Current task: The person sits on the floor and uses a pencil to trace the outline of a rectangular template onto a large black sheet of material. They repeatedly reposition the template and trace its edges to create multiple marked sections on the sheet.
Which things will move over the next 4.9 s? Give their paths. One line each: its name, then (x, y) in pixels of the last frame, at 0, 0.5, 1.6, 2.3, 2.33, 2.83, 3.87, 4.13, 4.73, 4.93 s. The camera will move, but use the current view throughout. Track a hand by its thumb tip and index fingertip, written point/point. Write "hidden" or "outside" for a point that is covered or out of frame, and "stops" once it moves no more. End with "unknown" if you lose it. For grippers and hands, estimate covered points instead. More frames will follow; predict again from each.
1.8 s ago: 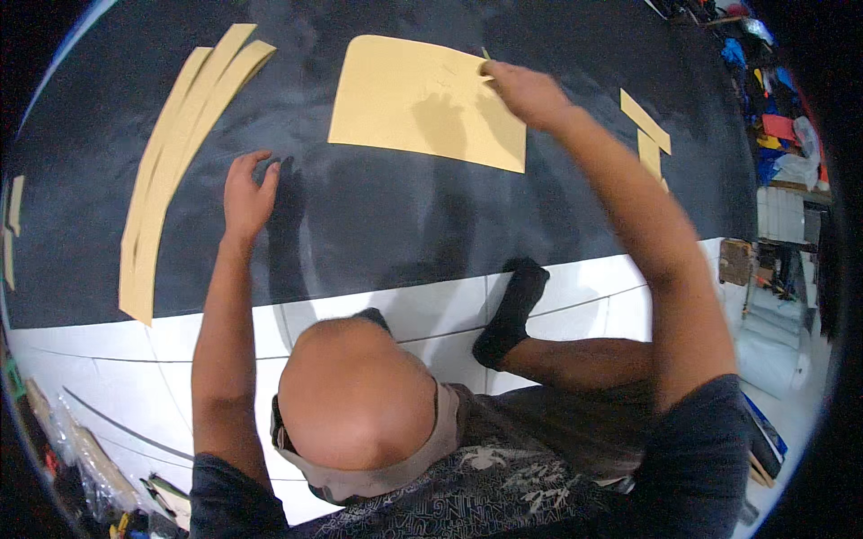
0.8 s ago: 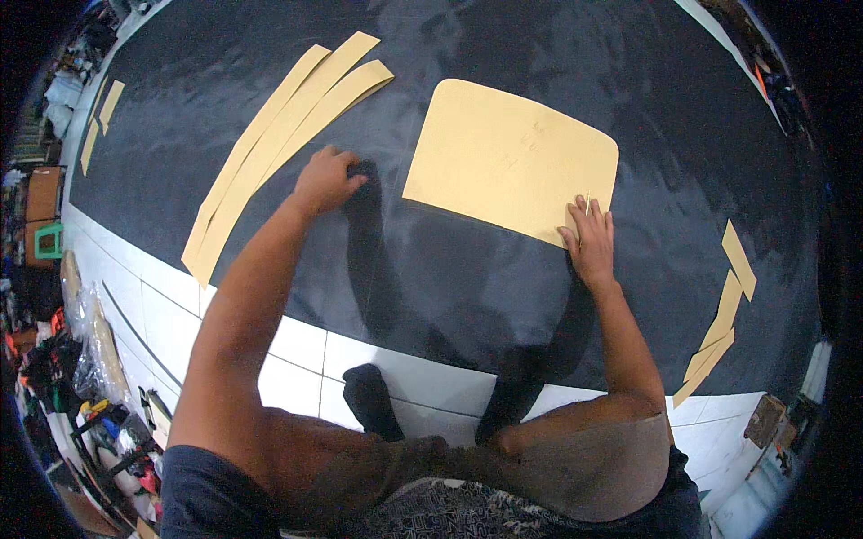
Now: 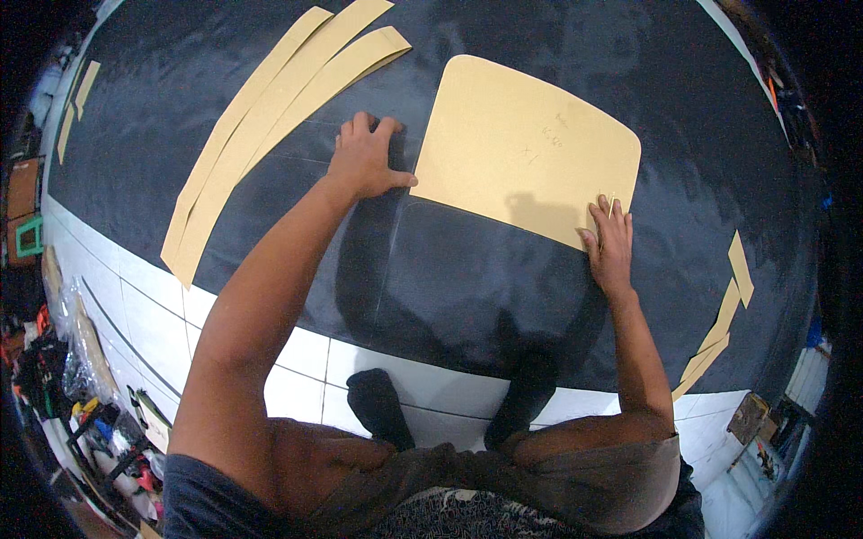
thin yellow pencil: (611, 205) (611, 204) (641, 243) stops
left hand: (408, 183)/(395, 125) (403, 181)/(393, 124) (380, 178)/(375, 124) (380, 182)/(375, 125) (383, 182)/(377, 125) (393, 185)/(385, 127) (404, 187)/(394, 130) (405, 189)/(393, 130) (390, 184)/(383, 128) (386, 183)/(379, 124)
right hand: (582, 231)/(593, 204) (582, 233)/(592, 206) (607, 248)/(630, 230) (601, 249)/(628, 229) (602, 250)/(629, 230) (607, 250)/(633, 230) (612, 251)/(635, 230) unknown

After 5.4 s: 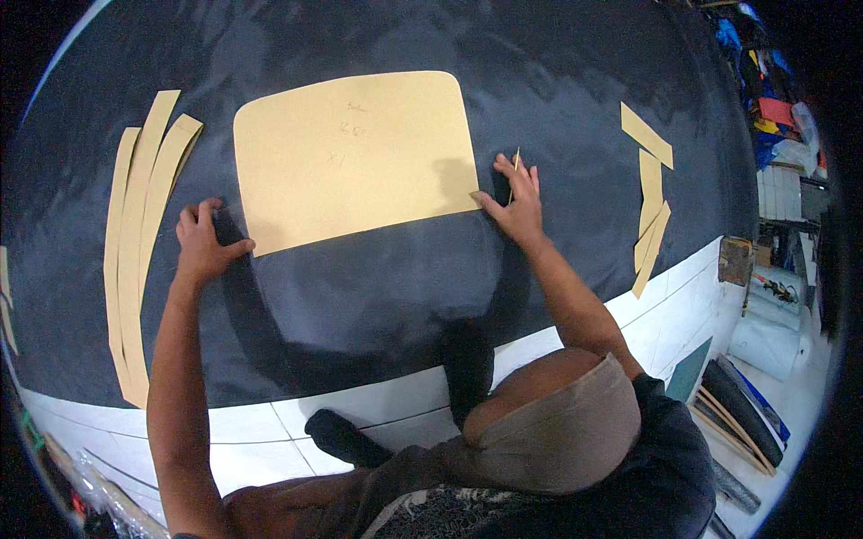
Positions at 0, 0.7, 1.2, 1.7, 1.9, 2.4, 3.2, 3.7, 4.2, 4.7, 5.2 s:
tan rectangular paper template with rounded corners: (355, 156) (353, 156) (353, 153) (353, 151) (353, 151) (337, 154) (340, 144) (344, 146) (340, 155) (339, 155) (348, 154)
thin yellow pencil: (515, 170) (517, 168) (515, 166) (520, 167) (522, 161) (304, 162) (262, 233) (253, 200) (249, 114) (260, 93) (314, 78)
left hand: (244, 249)/(215, 201) (247, 248)/(216, 200) (260, 223)/(281, 187) (337, 219)/(314, 183) (348, 214)/(322, 178) (347, 216)/(323, 181) (345, 211)/(334, 183) (352, 217)/(330, 192) (350, 213)/(329, 179) (345, 216)/(324, 184) (342, 223)/(318, 181)
right hand: (478, 196)/(498, 164) (480, 196)/(499, 163) (481, 197)/(498, 164) (489, 194)/(505, 160) (492, 193)/(508, 158) (310, 160)/(303, 155) (263, 243)/(262, 236) (251, 207)/(254, 201) (243, 120)/(250, 114) (253, 97)/(259, 93) (311, 80)/(315, 76)

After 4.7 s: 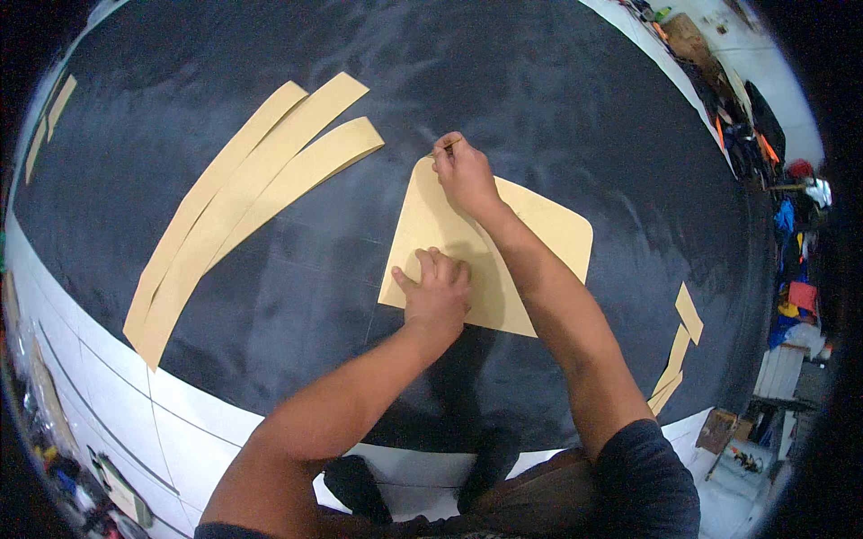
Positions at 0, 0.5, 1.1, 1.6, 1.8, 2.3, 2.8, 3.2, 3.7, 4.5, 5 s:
tan rectangular paper template with rounded corners: (483, 248) (491, 252) (495, 255) stops
thin yellow pencil: (444, 150) (494, 168) (551, 196) (577, 213) (581, 214) (587, 244) (592, 275) (595, 301) (527, 329) (581, 315) (582, 211)
left hand: (463, 302)/(457, 265) (457, 307)/(455, 261) (454, 308)/(457, 252) (450, 309)/(453, 252) (447, 308)/(453, 251) (445, 308)/(450, 251) (440, 302)/(452, 248) (441, 302)/(455, 246) (439, 304)/(447, 246) (557, 293)/(562, 252) (554, 297)/(568, 244)
right hand: (437, 150)/(440, 148) (492, 170)/(494, 166) (547, 196)/(548, 193) (576, 211)/(575, 210) (581, 214)/(580, 213) (588, 223)/(587, 221) (585, 260)/(584, 257) (580, 306)/(581, 293) (518, 339)/(522, 321) (569, 331)/(563, 313) (583, 213)/(575, 206)

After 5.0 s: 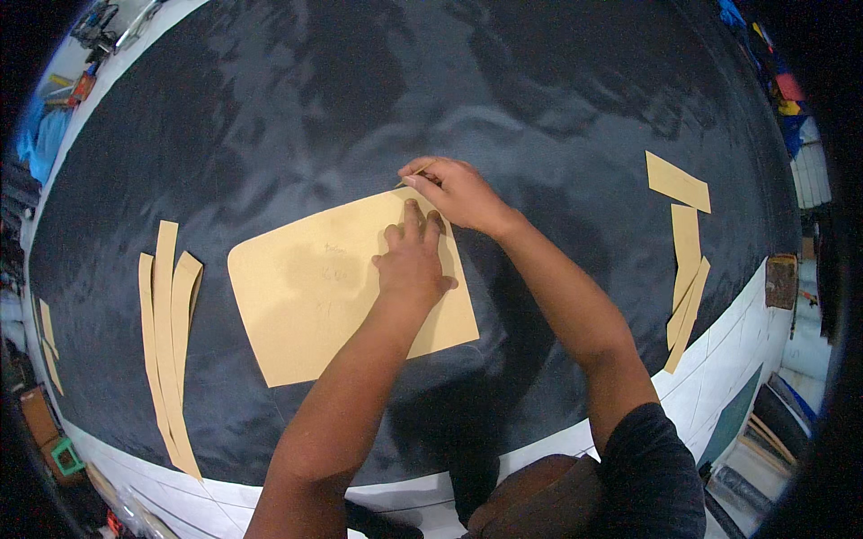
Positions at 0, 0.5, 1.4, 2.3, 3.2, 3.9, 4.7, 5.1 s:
thin yellow pencil: (415, 174) (412, 174) (453, 217) hidden hidden hidden (508, 268) (468, 253)
left hand: (450, 284)/(433, 216) (451, 285)/(436, 213) (451, 282)/(436, 206) (446, 277)/(434, 201) (447, 275)/(434, 199) (449, 274)/(436, 197) (448, 276)/(429, 199) (450, 280)/(420, 211)
right hand: (413, 179)/(407, 173) (409, 181)/(405, 176) (461, 230)/(452, 215) (487, 334)/(477, 325) (487, 337)/(484, 327) (483, 343)/(480, 334) (482, 284)/(484, 263) (457, 297)/(451, 244)

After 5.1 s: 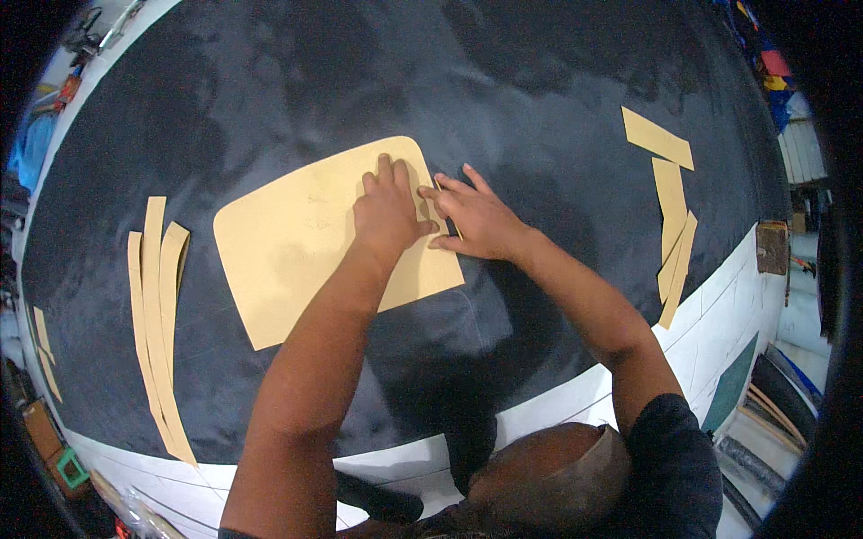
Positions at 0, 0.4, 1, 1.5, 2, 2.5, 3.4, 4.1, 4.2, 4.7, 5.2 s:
tan rectangular paper template with rounded corners: (337, 239) (334, 241) (325, 245) (321, 246) (319, 245) (328, 244) (371, 112) (386, 86) (358, 90) (312, 111) (308, 114)
thin yellow pencil: (445, 202) (444, 184) (442, 184) (270, 342) (273, 342) (286, 340) (462, 136) (479, 114) (456, 106) (422, 99) (428, 97)
left hand: (429, 230)/(396, 165) (328, 289)/(299, 245) (270, 319)/(256, 265) (271, 316)/(257, 264) (273, 316)/(261, 262) (270, 316)/(258, 265) (361, 381)/(337, 359) (367, 383)/(341, 361) (370, 383)/(345, 361) (327, 403)/(306, 376) (170, 475)/(155, 463)
right hand: (437, 246)/(427, 195) (443, 240)/(430, 186) (436, 221)/(425, 184) (272, 346)/(267, 340) (278, 349)/(272, 343) (287, 348)/(287, 339) (445, 153)/(449, 128) (458, 128)/(467, 109) (437, 121)/(443, 100) (401, 104)/(408, 82) (402, 115)/(418, 84)

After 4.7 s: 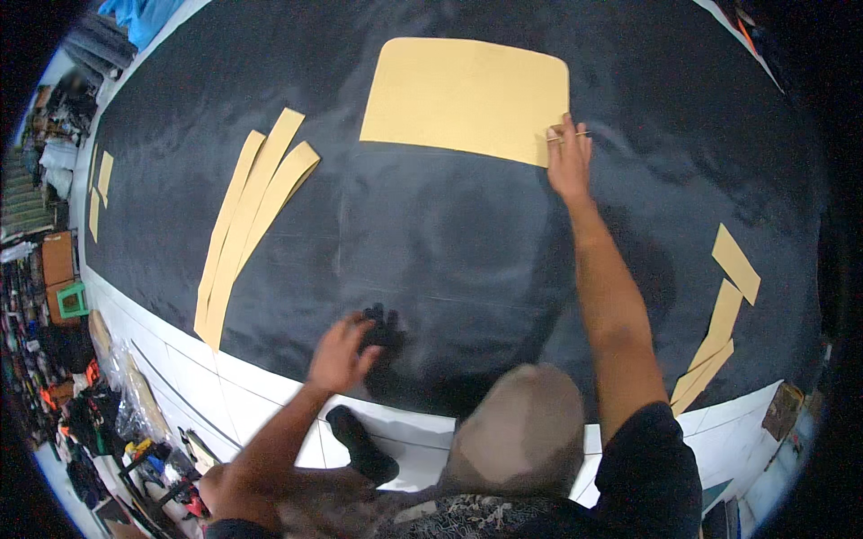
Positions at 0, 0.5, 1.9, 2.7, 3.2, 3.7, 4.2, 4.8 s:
thin yellow pencil: (568, 136) (572, 136) (570, 182) (584, 164) stops
left hand: (377, 351)/(369, 321) (196, 353)/(187, 337) (368, 164)/(362, 144) (351, 128)/(347, 112) (366, 141)/(369, 107) (363, 149)/(366, 111) (353, 146)/(359, 109) (352, 148)/(357, 111)
right hand: (549, 133)/(561, 115) (544, 140)/(568, 119) (548, 182)/(560, 175) (560, 162)/(568, 149) (566, 163)/(572, 146) (566, 167)/(570, 148) (561, 163)/(572, 144) (558, 163)/(571, 147)

